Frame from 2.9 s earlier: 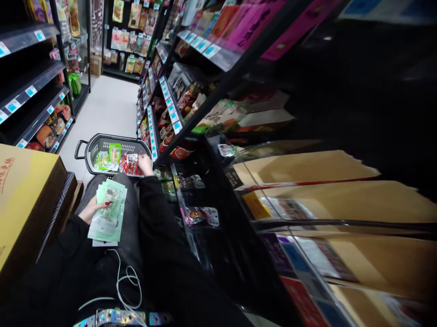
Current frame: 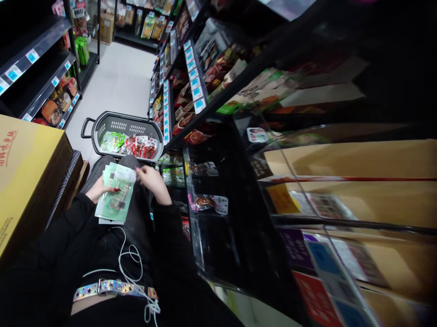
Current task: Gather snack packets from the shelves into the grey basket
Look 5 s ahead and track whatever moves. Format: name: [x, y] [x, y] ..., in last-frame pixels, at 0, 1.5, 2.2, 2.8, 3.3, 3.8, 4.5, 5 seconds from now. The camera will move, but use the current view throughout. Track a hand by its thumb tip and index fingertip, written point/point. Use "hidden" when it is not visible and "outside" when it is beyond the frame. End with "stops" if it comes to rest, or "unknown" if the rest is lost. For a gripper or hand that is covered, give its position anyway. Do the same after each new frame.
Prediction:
green bamboo shoot snack packet: [118, 193] [161, 189] [173, 191] [117, 138] [117, 138] hidden hidden hidden
green bamboo shoot snack packet: hidden [112, 190] [112, 191] [115, 190] [117, 184] [131, 185] [205, 189] [135, 178]
stack of pale green snack packets: [113, 198] [111, 197] [111, 197] [112, 196] [109, 194] [111, 189] [79, 174] [73, 172]
left hand: [119, 190]/[117, 175] [120, 187]/[119, 175] [119, 186]/[119, 178] [119, 185]/[117, 177] [116, 180]/[116, 174] [117, 177]/[113, 171] [82, 155]/[78, 144] [76, 151]/[72, 140]
right hand: [135, 167]/[140, 173] [174, 189]/[174, 191] [167, 190]/[164, 191] unknown

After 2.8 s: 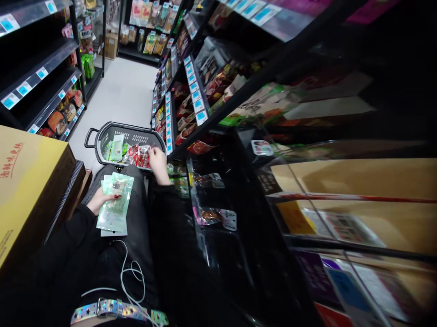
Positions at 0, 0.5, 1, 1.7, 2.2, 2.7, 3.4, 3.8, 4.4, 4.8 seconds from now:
green bamboo shoot snack packet: [117, 201] [119, 194] [132, 196] [204, 203] [135, 190] [149, 185] [115, 144] stops
green bamboo shoot snack packet: hidden hidden hidden hidden hidden hidden [91, 188] [124, 189] [204, 179] [191, 181]
stack of pale green snack packets: [113, 208] [110, 205] [112, 201] [80, 186] [74, 184] [76, 187] [87, 190] [116, 185] [112, 187] [106, 184]
left hand: [120, 197]/[119, 188] [117, 192]/[118, 185] [118, 189]/[115, 182] [84, 167]/[80, 156] [78, 163]/[74, 152] [77, 165]/[73, 156] [89, 164]/[84, 159] [122, 163]/[118, 161] [117, 164]/[115, 158] [112, 161]/[108, 153]

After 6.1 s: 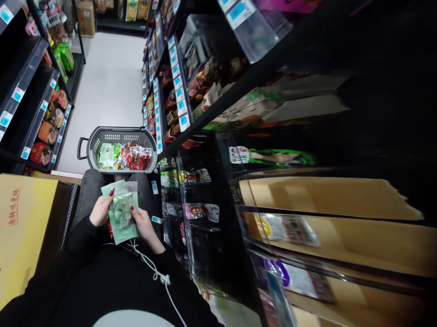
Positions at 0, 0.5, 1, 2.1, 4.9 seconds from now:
green bamboo shoot snack packet: [125, 213] [118, 202] [123, 223] [162, 191] [110, 152]
stack of pale green snack packets: [120, 210] [115, 201] [123, 223] [162, 191] [110, 153]
left hand: [114, 191]/[119, 190] [105, 183]/[109, 181] [108, 225]/[115, 204] [98, 184]/[99, 179] unknown
right hand: [131, 206]/[127, 213] [128, 202]/[123, 206] [128, 230]/[129, 225] [158, 184]/[138, 184] unknown

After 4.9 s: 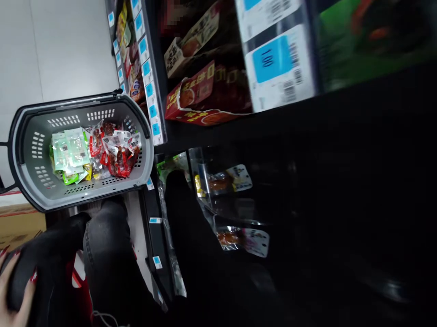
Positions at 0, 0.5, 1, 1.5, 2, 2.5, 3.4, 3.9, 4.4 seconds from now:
green bamboo shoot snack packet: [173, 166] [176, 190] [187, 264] hidden hidden hidden outside outside hidden

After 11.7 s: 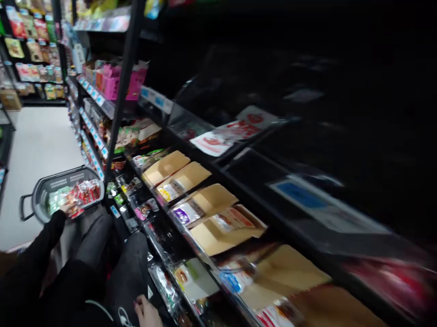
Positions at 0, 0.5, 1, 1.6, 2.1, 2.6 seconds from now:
right hand: [138, 303]/[132, 303] outside unknown

